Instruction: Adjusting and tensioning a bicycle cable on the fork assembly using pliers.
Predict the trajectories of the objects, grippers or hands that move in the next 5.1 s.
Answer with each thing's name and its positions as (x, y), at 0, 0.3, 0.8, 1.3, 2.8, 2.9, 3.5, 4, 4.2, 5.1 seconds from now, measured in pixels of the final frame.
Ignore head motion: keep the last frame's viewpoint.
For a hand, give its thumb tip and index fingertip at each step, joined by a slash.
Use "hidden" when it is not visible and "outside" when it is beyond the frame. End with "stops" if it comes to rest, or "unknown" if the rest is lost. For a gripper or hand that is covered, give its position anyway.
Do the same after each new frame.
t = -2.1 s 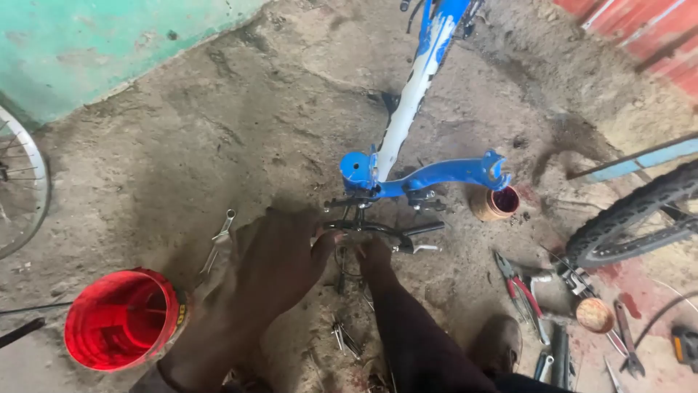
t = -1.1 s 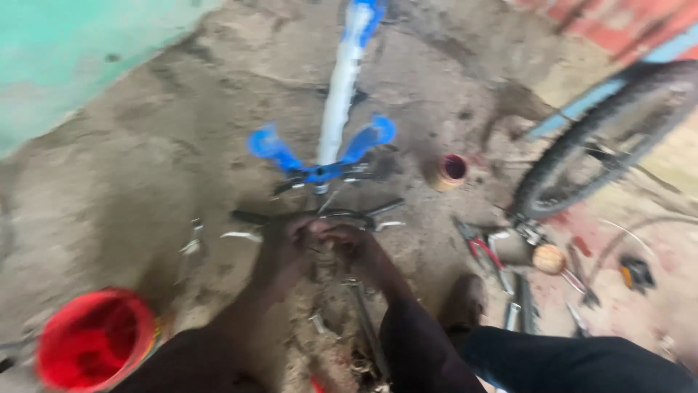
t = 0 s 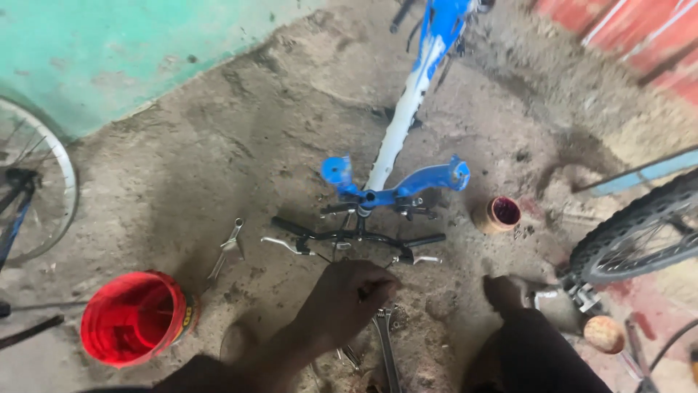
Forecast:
red-handled pliers: (473, 296) (417, 293) (381, 313) (415, 287) (397, 296) (383, 304) (373, 314) (371, 292) stops
blue bicycle fork with handlebar: (372, 198) (347, 207) (357, 218) stops
thin black brake cable: (384, 270) (355, 288) (350, 309) (360, 306) (339, 292) (340, 291) (341, 301) stops
left hand: (387, 292)/(395, 290) (341, 273)/(355, 264) (338, 275)/(342, 266) (353, 297)/(358, 294) (305, 243)/(304, 234) (317, 248)/(322, 243) (324, 224)/(331, 218) (337, 244)/(344, 238) (341, 248)/(349, 239) (335, 250)/(341, 244)
right hand: (473, 292)/(481, 302) (419, 309)/(417, 320) (374, 328)/(360, 316) (382, 314)/(392, 289) (395, 310)/(381, 310) (384, 324)/(369, 314) (377, 330)/(363, 335) (371, 325)/(361, 315) (376, 323)/(364, 313) (376, 322)/(362, 324)

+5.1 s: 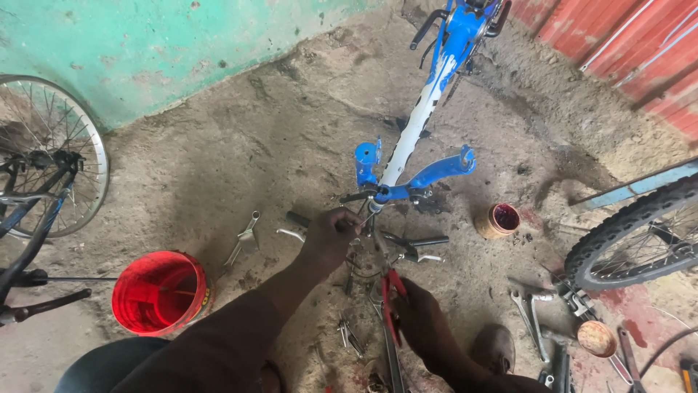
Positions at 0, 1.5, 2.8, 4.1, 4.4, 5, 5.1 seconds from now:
red-handled pliers: (390, 274) (445, 241) (448, 240) (419, 256) (411, 264) (443, 267) (443, 256)
thin black brake cable: (365, 274) (394, 260) (394, 260) (374, 274) (372, 273) (376, 271) (379, 268)
left hand: (358, 232)/(364, 228) (391, 265)/(394, 272) (386, 265)/(392, 267) (362, 235)/(373, 232) (363, 234)/(374, 230) (373, 242)/(380, 241) (373, 248)/(384, 244)
right hand: (393, 296)/(380, 298) (407, 256)/(412, 248) (410, 254)/(417, 251) (392, 284)/(397, 269) (403, 279)/(389, 269) (410, 259)/(419, 267) (410, 254)/(420, 234)

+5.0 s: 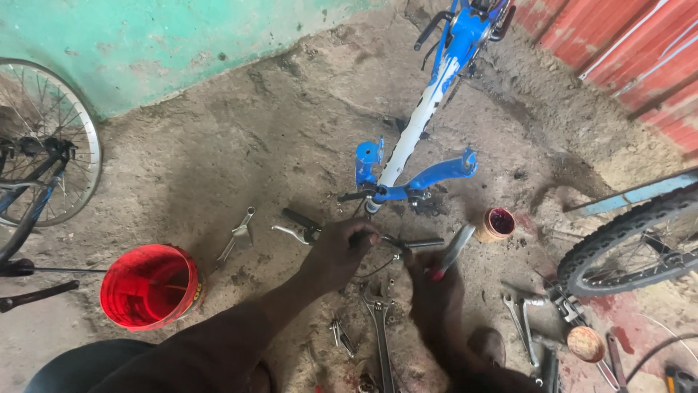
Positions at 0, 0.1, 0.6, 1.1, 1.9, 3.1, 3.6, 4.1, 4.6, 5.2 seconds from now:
red-handled pliers: (442, 269) (443, 257) (432, 254) (434, 251) (432, 254) (428, 260) (419, 260) (434, 249) (443, 250) (418, 258)
thin black brake cable: (375, 271) (378, 268) (381, 268) (383, 267) (394, 262) (391, 266) (394, 267) (387, 267) (384, 269) (376, 275)
left hand: (373, 241)/(380, 240) (373, 248)/(384, 244) (381, 257)/(388, 259) (381, 255)/(388, 259) (389, 255)/(396, 265) (375, 265)/(376, 270) (380, 271)/(377, 281) (376, 255)/(388, 261) (375, 249)/(386, 251) (378, 240)/(387, 231)
right hand: (409, 260)/(418, 268) (410, 255)/(420, 235) (409, 256)/(408, 257) (406, 255)/(407, 253) (409, 251)/(406, 253) (405, 263)/(399, 269) (404, 267)/(400, 273) (405, 253)/(406, 264) (411, 251)/(406, 245) (402, 273)/(392, 267)

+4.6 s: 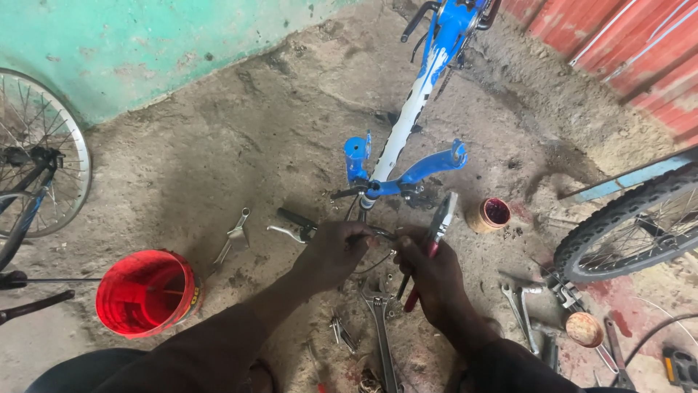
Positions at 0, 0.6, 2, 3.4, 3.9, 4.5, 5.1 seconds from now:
red-handled pliers: (434, 242) (410, 252) (387, 256) (402, 255) (398, 248) (399, 237) (432, 213)
left hand: (366, 244)/(377, 246) (369, 235)/(377, 226) (366, 238)/(369, 236) (406, 238)/(391, 246) (401, 232)/(388, 238) (368, 225)/(371, 224) (365, 228)/(372, 228)
right hand: (403, 244)/(397, 240) (394, 267)/(385, 262) (379, 269)/(377, 270) (393, 264)/(397, 274) (389, 255)/(391, 265) (395, 254)/(395, 243) (421, 233)/(413, 210)

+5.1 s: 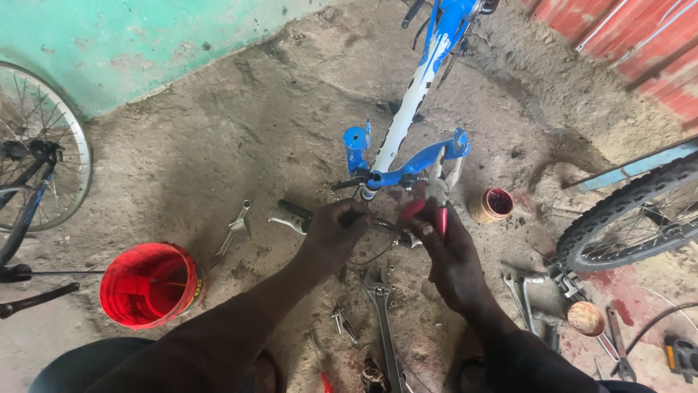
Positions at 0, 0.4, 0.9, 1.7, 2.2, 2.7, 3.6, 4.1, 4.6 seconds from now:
red-handled pliers: (433, 204) (426, 228) (416, 233) (412, 236) (414, 239) (418, 231) stops
left hand: (366, 221)/(373, 221) (375, 232)/(374, 229) (377, 237)/(379, 240) (387, 239)/(386, 236) (381, 233)/(379, 235) stops
right hand: (422, 225)/(415, 202) (392, 232)/(396, 233) (395, 231)/(394, 252) (394, 234)/(391, 244) (383, 244)/(384, 251) (395, 229)/(398, 248) (391, 232)/(391, 245) (388, 236)/(387, 229) (392, 232)/(397, 237)

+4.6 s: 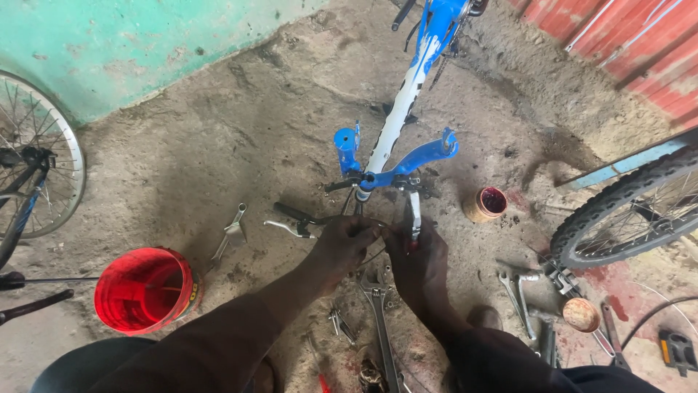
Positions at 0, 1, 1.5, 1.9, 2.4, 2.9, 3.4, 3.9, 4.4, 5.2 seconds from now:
red-handled pliers: (414, 237) (391, 245) (398, 237) (389, 241) (403, 240) (416, 243) (421, 240) (411, 240) (396, 237) (397, 241)
thin black brake cable: (373, 257) (366, 262) (371, 261) (371, 260) (372, 259) (382, 231) (379, 226) (374, 258) stops
right hand: (388, 233)/(393, 237) (375, 242)/(376, 245) (382, 238)/(381, 232) (383, 243)/(381, 238) (386, 237)/(393, 244) (385, 234)/(387, 246) (391, 232)/(392, 230) (391, 237)/(391, 229) (380, 243)/(380, 235) (381, 243)/(385, 243)

